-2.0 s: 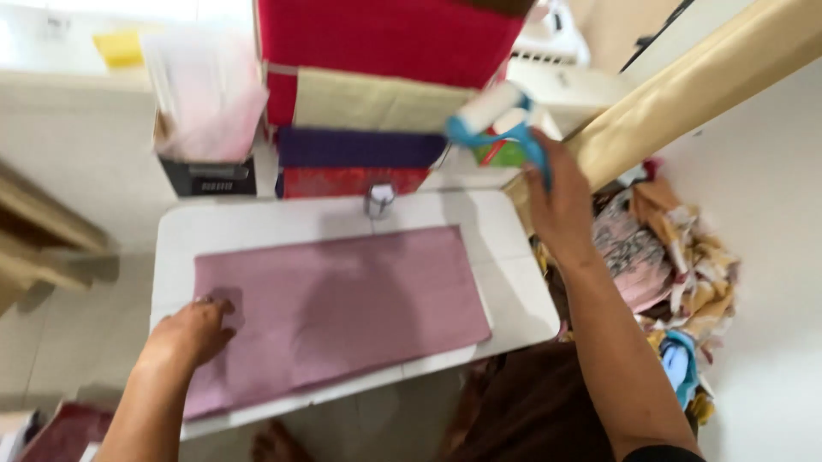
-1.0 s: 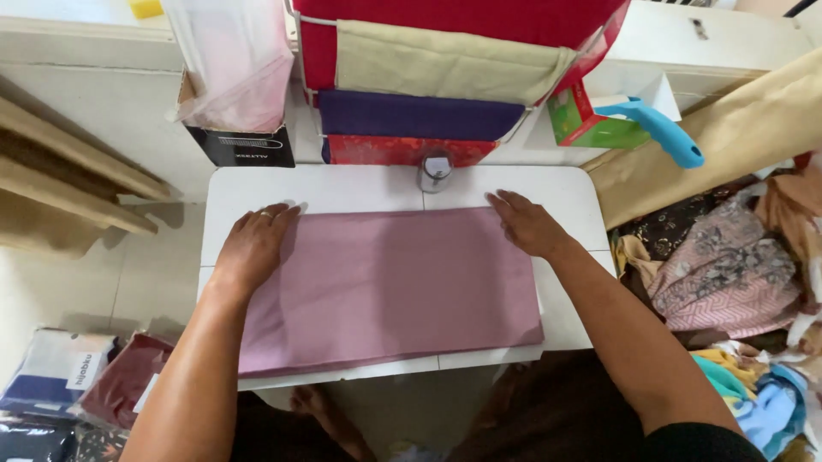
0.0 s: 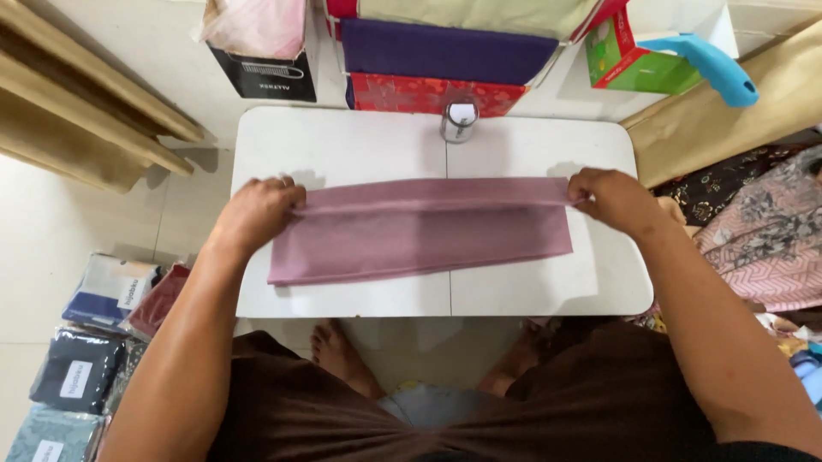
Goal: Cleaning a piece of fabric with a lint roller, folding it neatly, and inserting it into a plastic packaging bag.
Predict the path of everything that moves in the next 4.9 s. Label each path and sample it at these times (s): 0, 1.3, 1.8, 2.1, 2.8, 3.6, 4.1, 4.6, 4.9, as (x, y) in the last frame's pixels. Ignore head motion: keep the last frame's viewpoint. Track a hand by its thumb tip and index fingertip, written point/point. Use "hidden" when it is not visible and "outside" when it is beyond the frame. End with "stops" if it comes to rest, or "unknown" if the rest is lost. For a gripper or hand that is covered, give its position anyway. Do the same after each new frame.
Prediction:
blue lint roller: (700, 60) (700, 60) (700, 60) (700, 60) (680, 61) (518, 224) (570, 225) (597, 227) (476, 217)
left hand: (287, 217)/(297, 201) (293, 228)/(299, 217) (315, 213)/(322, 189) (338, 248)/(333, 201) (328, 257)/(327, 222) (324, 254)/(327, 241) (306, 255)/(305, 212) (302, 259)/(301, 208) (299, 255)/(300, 255)
right hand: (579, 207)/(578, 201) (562, 218)/(557, 210) (538, 239)/(536, 178) (527, 263)/(524, 194) (666, 90)/(706, 77) (551, 233)/(538, 212) (605, 240)/(594, 218) (636, 240)/(616, 221) (509, 237)/(492, 209)

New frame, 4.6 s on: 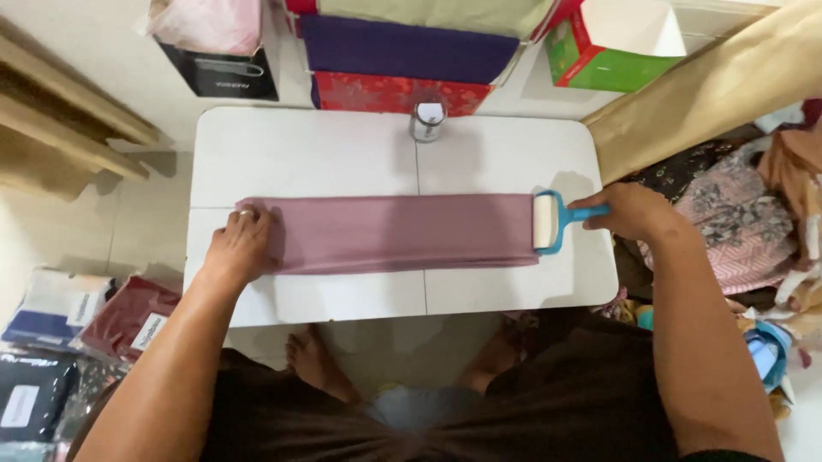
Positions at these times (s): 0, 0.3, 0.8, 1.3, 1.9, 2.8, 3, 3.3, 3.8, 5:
blue lint roller: (561, 219) (446, 214) (549, 229) (467, 224) (329, 243) (297, 226) (268, 226) (297, 221) (495, 218) (559, 211)
left hand: (271, 263)/(268, 211) (267, 259)/(269, 259) (258, 261)/(276, 263) (268, 263)/(282, 262) (258, 247)/(257, 238) (235, 225)/(240, 222) (235, 214)/(236, 199) (271, 238)/(261, 214) (264, 260)/(261, 221) (269, 264)/(273, 219)
right hand: (597, 229)/(579, 212) (478, 231)/(461, 204) (588, 245)/(569, 221) (493, 231)/(473, 216) (345, 251)/(326, 235) (308, 234)/(294, 218) (285, 238)/(266, 216) (316, 227)/(293, 211) (523, 226)/(508, 210) (584, 218)/(572, 199)

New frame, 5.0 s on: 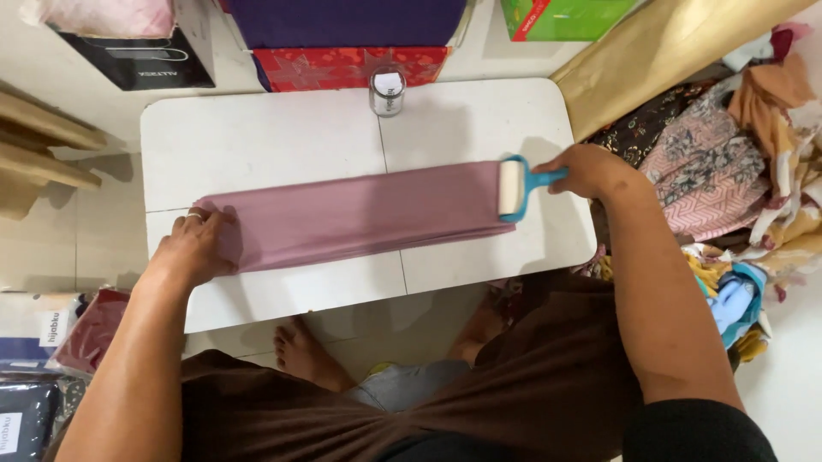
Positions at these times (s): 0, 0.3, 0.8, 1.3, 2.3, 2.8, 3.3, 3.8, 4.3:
blue lint roller: (527, 185) (517, 178) (459, 220) (263, 265) (528, 202) (475, 172) (291, 203) (231, 215) (500, 186)
left hand: (228, 269)/(227, 221) (236, 263)/(246, 244) (250, 278)/(259, 264) (209, 240)/(214, 229) (236, 270)/(230, 236) (226, 259)/(233, 243) (192, 234)/(198, 229) (192, 222)/(193, 207) (236, 258)/(225, 228)
right hand: (550, 192)/(537, 173) (548, 191)/(531, 169) (490, 223)/(472, 209) (287, 272)/(270, 254) (557, 211)/(542, 190) (503, 176)/(489, 159) (327, 199)/(302, 185) (268, 212)/(243, 198) (533, 192)/(516, 175)

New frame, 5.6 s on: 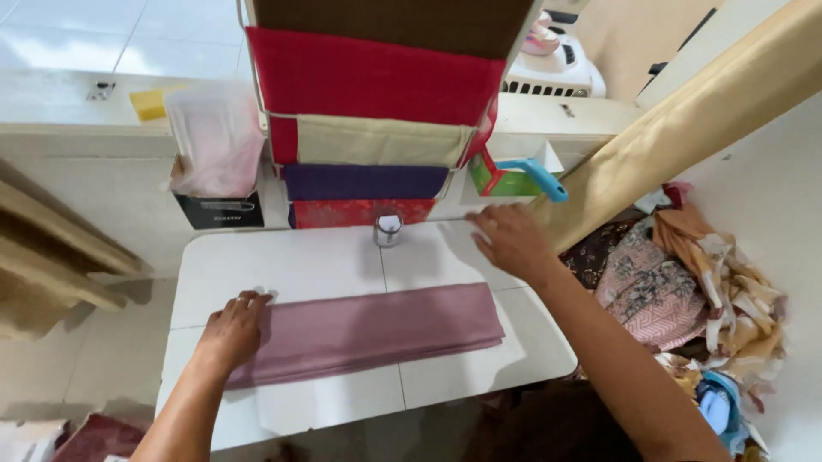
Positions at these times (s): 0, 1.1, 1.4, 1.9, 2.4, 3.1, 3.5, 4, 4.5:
mauve pink fabric: (366, 332) (381, 271) (370, 316) (371, 328) (362, 335) stops
blue lint roller: (529, 173) (529, 173) (529, 173) (529, 173) (522, 179) (463, 291) (495, 291) (431, 297) (294, 326)
left hand: (252, 329)/(264, 298) (225, 303)/(229, 294) (248, 372)/(256, 363) (262, 381)/(266, 340) (270, 364)/(269, 333) (268, 381)/(270, 369) (260, 390)/(260, 370) (246, 363)/(234, 340) (229, 367)/(223, 355)
right hand: (473, 232)/(470, 214) (518, 264)/(509, 254) (502, 322)/(499, 316) (480, 337)/(467, 305) (513, 178)/(560, 168) (483, 287)/(470, 276) (509, 291)/(503, 279) (452, 296)/(438, 285) (313, 324)/(299, 311)

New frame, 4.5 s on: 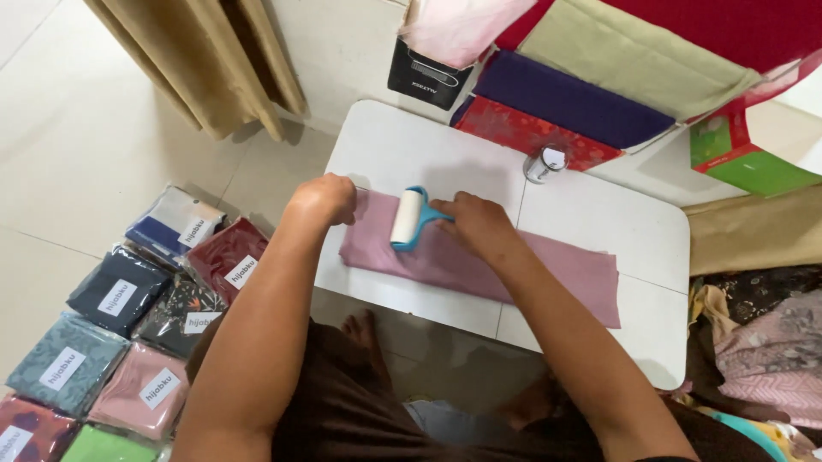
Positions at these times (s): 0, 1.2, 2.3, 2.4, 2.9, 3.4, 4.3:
blue lint roller: (421, 217) (644, 287) (556, 284) (528, 275) (381, 242) (439, 247) (459, 232)
left hand: (349, 224)/(346, 211) (355, 237)/(352, 231) (364, 239)/(367, 224) (363, 233)/(364, 220) (350, 221)/(359, 210) (353, 214)/(355, 205) (368, 243)/(370, 205)
right hand: (441, 224)/(432, 204) (667, 299)/(660, 277) (584, 298)/(572, 279) (554, 288)/(542, 269) (402, 258)/(394, 235) (462, 257)/(452, 237) (481, 247)/(474, 226)

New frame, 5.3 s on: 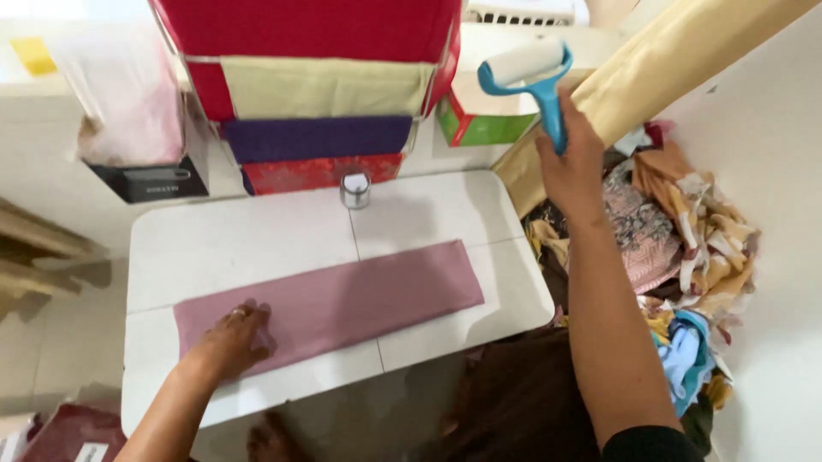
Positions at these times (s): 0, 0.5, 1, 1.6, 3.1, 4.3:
mauve pink fabric: (334, 309) (334, 309) (336, 294) (397, 276) (345, 293) (349, 300)
blue lint roller: (537, 82) (503, 111) (503, 111) (503, 111) (503, 111) (423, 231)
left hand: (265, 348)/(264, 309) (266, 329)/(247, 294) (306, 283)/(287, 260) (429, 267)/(405, 242) (344, 307)/(326, 271) (296, 326)/(295, 293)
right hand: (546, 140)/(560, 92) (537, 133)/(590, 111) (443, 251)/(461, 245) (502, 223)/(507, 213) (363, 290)/(369, 249) (452, 246)/(440, 220)

